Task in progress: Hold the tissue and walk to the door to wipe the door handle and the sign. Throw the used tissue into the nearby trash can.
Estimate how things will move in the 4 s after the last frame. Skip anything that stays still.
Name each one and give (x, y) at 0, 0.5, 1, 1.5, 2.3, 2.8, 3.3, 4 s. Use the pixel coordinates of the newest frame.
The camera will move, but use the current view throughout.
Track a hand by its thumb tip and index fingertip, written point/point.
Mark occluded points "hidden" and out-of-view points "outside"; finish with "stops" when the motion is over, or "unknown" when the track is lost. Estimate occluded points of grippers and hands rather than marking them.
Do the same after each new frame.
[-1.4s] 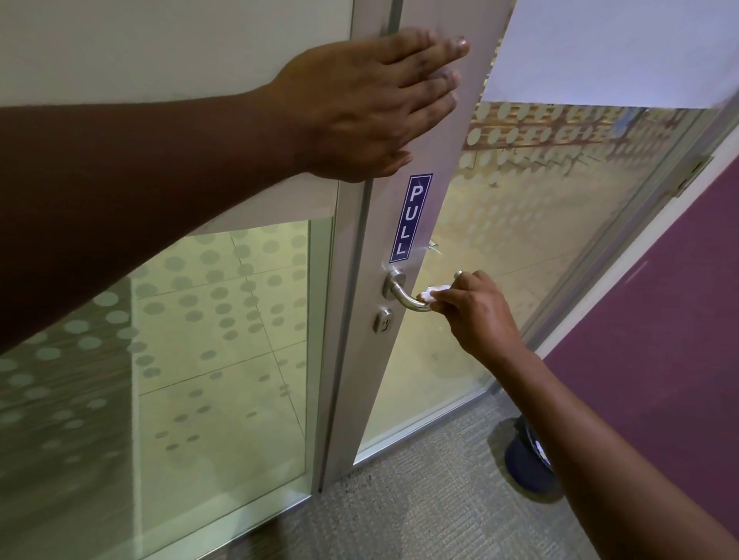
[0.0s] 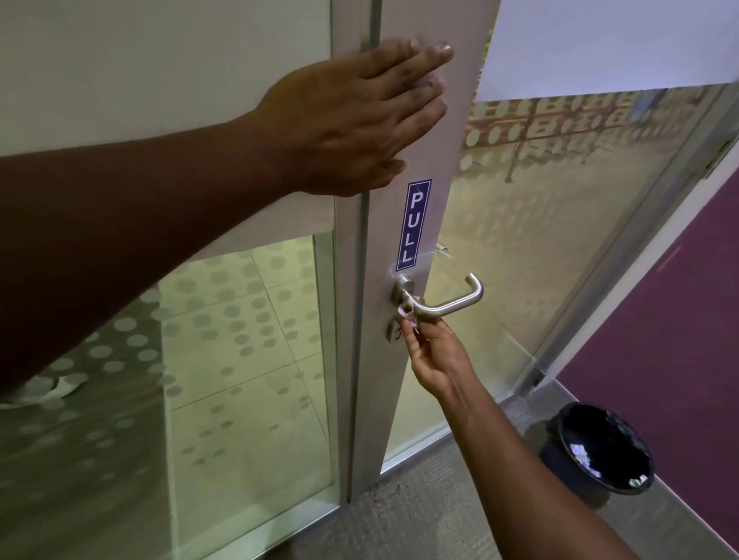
crumpled white tissue: (408, 313) (455, 322) hidden hidden (476, 319) (540, 305) (627, 310) (681, 321)
left hand: (413, 155)/(447, 80) (413, 153)/(443, 80) (412, 155)/(446, 80) (413, 159)/(443, 90) (421, 167)/(463, 82) (482, 216)/(506, 142) (597, 296)/(593, 244) (645, 322)/(638, 290)
right hand: (410, 321)/(408, 304) (453, 324)/(450, 313) (483, 291)/(469, 286) (459, 308)/(442, 307) (481, 320)/(467, 318) (545, 300)/(534, 294) (631, 314)/(622, 301) (690, 321)/(685, 316)

